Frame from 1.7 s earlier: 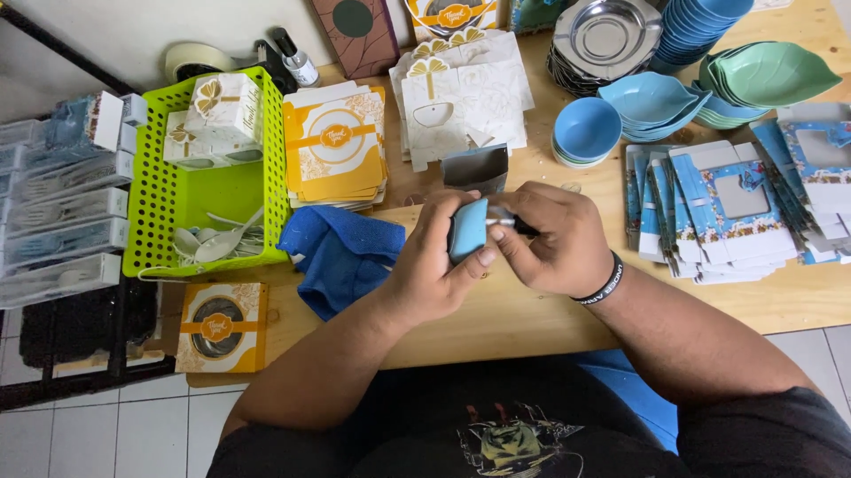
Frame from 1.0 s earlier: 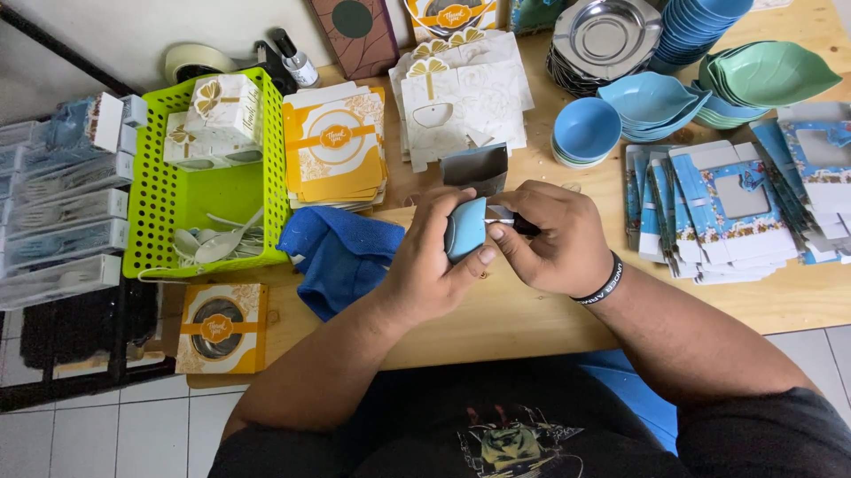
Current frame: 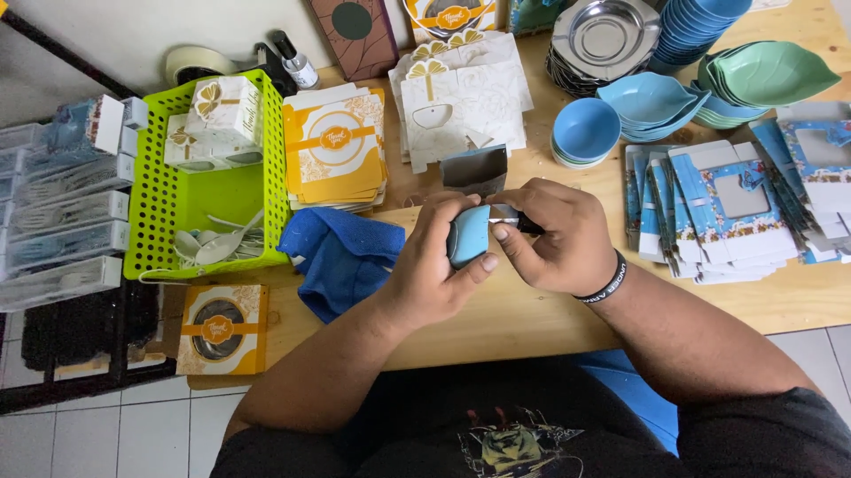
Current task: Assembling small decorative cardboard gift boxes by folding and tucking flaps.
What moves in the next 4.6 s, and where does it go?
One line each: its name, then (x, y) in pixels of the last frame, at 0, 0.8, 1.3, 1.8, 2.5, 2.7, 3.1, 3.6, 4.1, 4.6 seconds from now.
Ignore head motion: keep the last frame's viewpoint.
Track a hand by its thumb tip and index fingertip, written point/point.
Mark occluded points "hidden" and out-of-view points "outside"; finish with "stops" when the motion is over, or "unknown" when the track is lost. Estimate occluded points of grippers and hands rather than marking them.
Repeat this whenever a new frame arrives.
black-handled utility knife: (519, 219) (520, 219) (514, 220) (518, 221) (519, 221) (518, 222) (524, 218) (517, 228) (516, 229) (517, 236)
left hand: (492, 254)/(474, 202) (495, 251)/(475, 197) (492, 248)/(466, 191) (495, 254)/(475, 203) (494, 250)/(472, 196) (494, 252)/(472, 198) (496, 256)/(481, 200) (493, 254)/(473, 198) (488, 252)/(451, 193) (472, 253)/(466, 216)
right hand: (496, 220)/(491, 202) (495, 217)/(490, 199) (490, 220)/(492, 202) (495, 220)/(490, 200) (495, 222)/(487, 203) (494, 221)/(488, 201) (497, 216)/(492, 199) (490, 233)/(490, 209) (489, 232)/(482, 215) (481, 249)/(485, 241)

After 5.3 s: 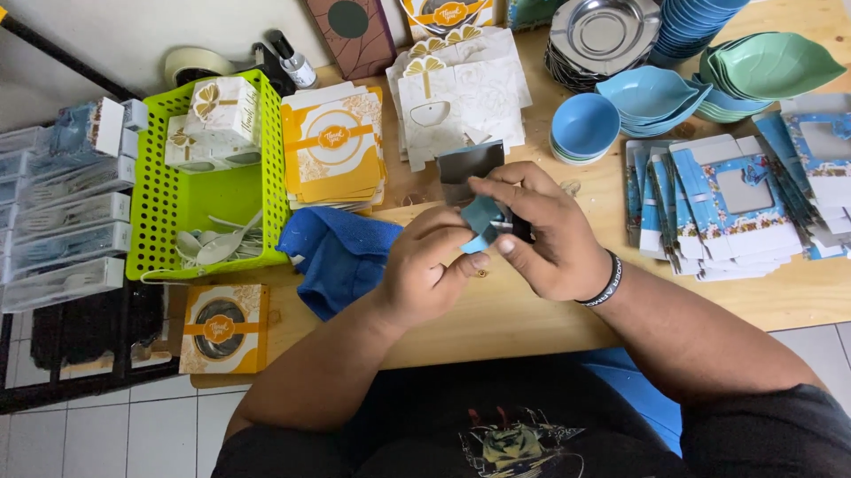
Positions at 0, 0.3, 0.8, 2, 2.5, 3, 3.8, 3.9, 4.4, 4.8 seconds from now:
small light blue plastic dish: (479, 222) (467, 210) (465, 209) (480, 221) (484, 230) (478, 257) (468, 256) (464, 253) (458, 234) (456, 235)
black-handled utility knife: (516, 228) (510, 241) (514, 238) (521, 254) (552, 215) (521, 260) (527, 240) (505, 247) (504, 237) (514, 221)
left hand: (488, 250)/(479, 244) (485, 245)/(478, 233) (490, 250)/(476, 245) (490, 251)/(479, 257) (473, 250)/(472, 245) (476, 250)/(479, 261) (458, 236)/(470, 242) (454, 236)/(470, 233) (492, 249)/(459, 189) (477, 254)/(461, 195)
right hand: (494, 232)/(473, 187) (485, 238)/(465, 191) (485, 234)/(467, 192) (482, 245)/(489, 242) (509, 210)/(513, 203) (489, 245)/(498, 254) (491, 236)/(500, 238) (472, 249)/(485, 253) (477, 247)/(476, 241) (489, 229)/(482, 205)

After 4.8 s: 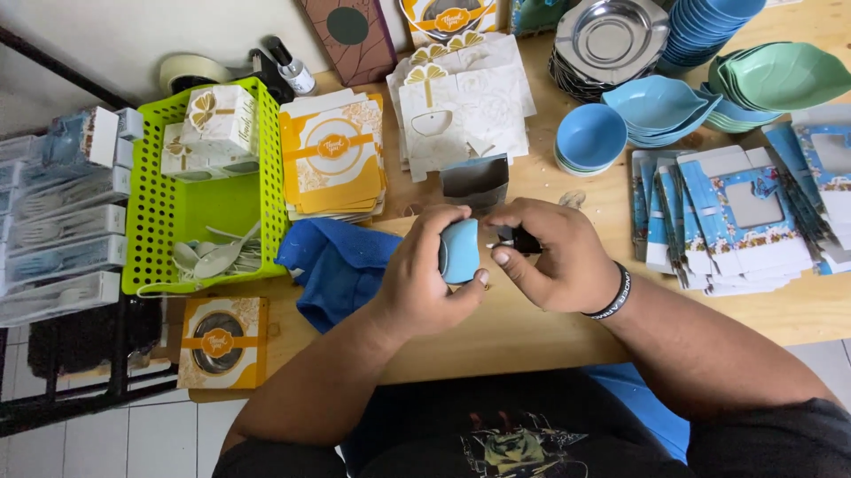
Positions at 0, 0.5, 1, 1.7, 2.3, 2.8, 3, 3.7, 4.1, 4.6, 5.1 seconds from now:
small light blue plastic dish: (459, 251) (464, 255) (463, 251) (463, 252) (465, 252) (477, 263) stops
left hand: (481, 269)/(465, 211) (483, 269)/(473, 218) (482, 265)/(470, 212) (484, 266)/(468, 215) (485, 268)/(469, 216) (492, 277)/(486, 226) stops
right hand: (493, 247)/(486, 222) (490, 254)/(491, 238) (488, 246)/(490, 231) (487, 244)/(491, 230) (485, 242)/(491, 231) (492, 230)/(498, 222) (497, 224)/(502, 223) (497, 243)/(501, 235) (497, 245)/(499, 237) (497, 241)/(501, 229) (499, 251)/(501, 238)

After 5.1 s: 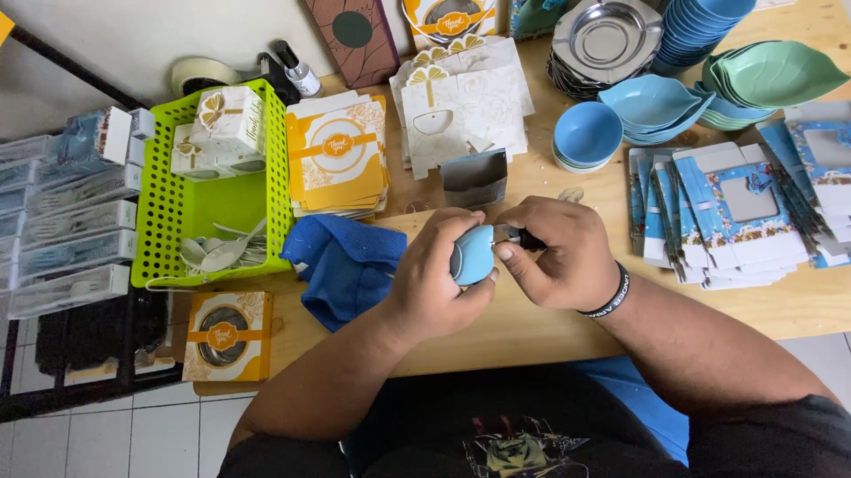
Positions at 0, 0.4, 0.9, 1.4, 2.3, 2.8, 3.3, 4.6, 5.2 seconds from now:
black-handled utility knife: (523, 238) (526, 233) (524, 236) (523, 238) (539, 218) (522, 240) (523, 237) (546, 236) (566, 211)
left hand: (492, 267)/(480, 217) (490, 268)/(481, 217) (489, 268)/(484, 218) (487, 268)/(484, 217) (492, 274)/(489, 226) (491, 268)/(483, 216) (492, 267)/(482, 216) (497, 276)/(493, 228) (493, 273)/(488, 222)
right hand: (498, 241)/(499, 230) (500, 236)/(499, 222) (499, 238)/(498, 227) (498, 242)/(495, 230) (515, 216)/(512, 210) (501, 247)/(500, 234) (498, 241)/(497, 226) (502, 247)/(501, 231) (532, 196)/(529, 217)

